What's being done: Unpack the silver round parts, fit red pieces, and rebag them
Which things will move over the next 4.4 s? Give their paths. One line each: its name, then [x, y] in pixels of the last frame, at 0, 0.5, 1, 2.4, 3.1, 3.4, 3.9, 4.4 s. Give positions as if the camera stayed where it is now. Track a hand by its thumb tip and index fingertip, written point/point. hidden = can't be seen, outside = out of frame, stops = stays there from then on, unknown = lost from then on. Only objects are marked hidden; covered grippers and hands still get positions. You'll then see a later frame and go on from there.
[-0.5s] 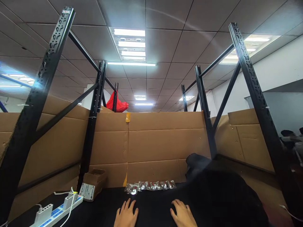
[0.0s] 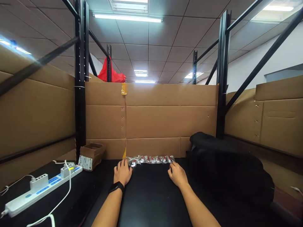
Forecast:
small clear plastic bag: [132, 163] [136, 166] [149, 168] [145, 169] [110, 173] stops
silver round part: [133, 164] [137, 167] [149, 168] [151, 179] stops
left hand: [130, 167]/[128, 160] [136, 173]/[137, 166] unknown
right hand: [171, 168]/[170, 169] [167, 165]/[165, 167] [153, 172]/[153, 164] [155, 176]/[155, 169] [158, 175]/[157, 172] [159, 175]/[158, 172] stops

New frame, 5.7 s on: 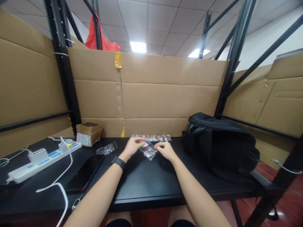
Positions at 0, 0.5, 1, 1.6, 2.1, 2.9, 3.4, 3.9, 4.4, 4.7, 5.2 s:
small clear plastic bag: [148, 150] [143, 141] [112, 144] hidden hidden hidden hidden hidden hidden hidden hidden
small clear plastic bag: hidden hidden hidden hidden hidden [143, 144] [148, 144] [148, 149] [150, 148] [150, 148] [145, 142]
silver round part: [150, 152] [154, 160] stops
left hand: [146, 143]/[146, 140] [139, 135]/[139, 131] [105, 143]/[102, 140] [121, 139]/[117, 135] [143, 140]/[145, 135] [143, 145]/[144, 144] [149, 144]/[149, 144] [149, 143]/[149, 148] [149, 148]/[148, 143] [149, 142]/[149, 140] [143, 136]/[142, 133]
right hand: [157, 147]/[155, 149] [152, 151]/[153, 143] [155, 149]/[155, 144] [155, 148]/[156, 142] [158, 146]/[158, 142] [158, 147]/[158, 141] [153, 145]/[152, 142] [153, 147]/[153, 147] [157, 149]/[157, 149] [160, 151]/[158, 150] [160, 150]/[156, 148]

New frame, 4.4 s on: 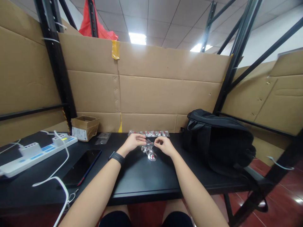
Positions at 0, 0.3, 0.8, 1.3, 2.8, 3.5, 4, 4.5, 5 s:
small clear plastic bag: [148, 144] [149, 144] [143, 138] [108, 127] [111, 136] stops
small clear plastic bag: hidden hidden hidden hidden [135, 135] [134, 140] [142, 134] [150, 136] [150, 137]
silver round part: hidden hidden hidden hidden hidden hidden [143, 132] [153, 135] [151, 139]
left hand: [147, 144]/[146, 139] [147, 138]/[147, 136] [141, 132]/[140, 129] [104, 127]/[103, 122] [134, 140]/[136, 134] [132, 139]/[133, 138] [138, 132]/[139, 129] [145, 135]/[147, 133] [146, 135]/[146, 134]
right hand: [155, 145]/[155, 145] [158, 147]/[156, 146] [158, 146]/[154, 144] [157, 146]/[154, 144] [157, 148]/[154, 146] [158, 147]/[155, 143] [156, 146]/[155, 140] [153, 140]/[155, 133] [152, 146]/[153, 137]

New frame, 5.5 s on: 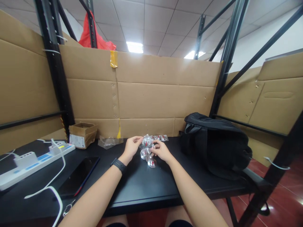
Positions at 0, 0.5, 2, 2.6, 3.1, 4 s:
small clear plastic bag: [147, 141] [148, 143] [150, 141] [148, 139] [125, 133] hidden
silver round part: [147, 142] [148, 145] [151, 143] [151, 147] [152, 155] [154, 156]
left hand: [143, 139]/[143, 139] [144, 141]/[141, 138] [147, 142]/[144, 137] [145, 141]/[142, 138] [121, 134]/[121, 133] [135, 149]/[137, 143]

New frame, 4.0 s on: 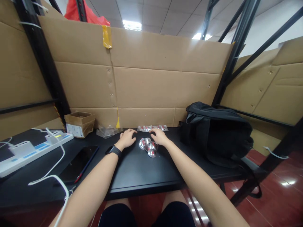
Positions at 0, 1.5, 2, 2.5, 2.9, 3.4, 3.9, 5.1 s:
small clear plastic bag: hidden [143, 126] [146, 128] [146, 127] [144, 131] [144, 130] [113, 126] hidden
silver round part: hidden [144, 127] [146, 128] [146, 127] [143, 132] [149, 148] stops
left hand: [134, 138]/[136, 133] [141, 128]/[139, 122] [146, 133]/[145, 126] [143, 129]/[144, 128] [139, 128]/[140, 129] [138, 127]/[138, 128] [105, 124]/[107, 124] [134, 133]/[137, 130]
right hand: [151, 135]/[149, 133] [148, 125]/[148, 122] [150, 124]/[148, 127] [149, 125]/[148, 127] [151, 132]/[152, 131] [151, 132]/[151, 129] [156, 130]/[154, 129] [154, 137]/[149, 133]

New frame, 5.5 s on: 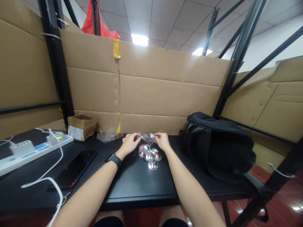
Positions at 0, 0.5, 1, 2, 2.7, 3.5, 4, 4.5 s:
small clear plastic bag: [148, 138] [148, 137] [150, 131] [141, 132] [121, 127] hidden hidden hidden
small clear plastic bag: hidden hidden hidden hidden [158, 138] [156, 139] [153, 136] [148, 136]
silver round part: [151, 137] [149, 138] [148, 145] hidden [147, 146] stops
left hand: [140, 138]/[141, 137] [142, 143]/[143, 137] [144, 144]/[145, 139] [139, 134]/[134, 129] [122, 131]/[122, 129] [135, 140]/[138, 137] [139, 139]/[143, 136] [145, 138]/[144, 138]
right hand: [154, 136]/[152, 136] [155, 134]/[152, 129] [159, 129]/[158, 125] [144, 142]/[148, 131] [161, 136]/[162, 131] [160, 143]/[154, 135] [153, 138]/[153, 137] [147, 138]/[151, 138]

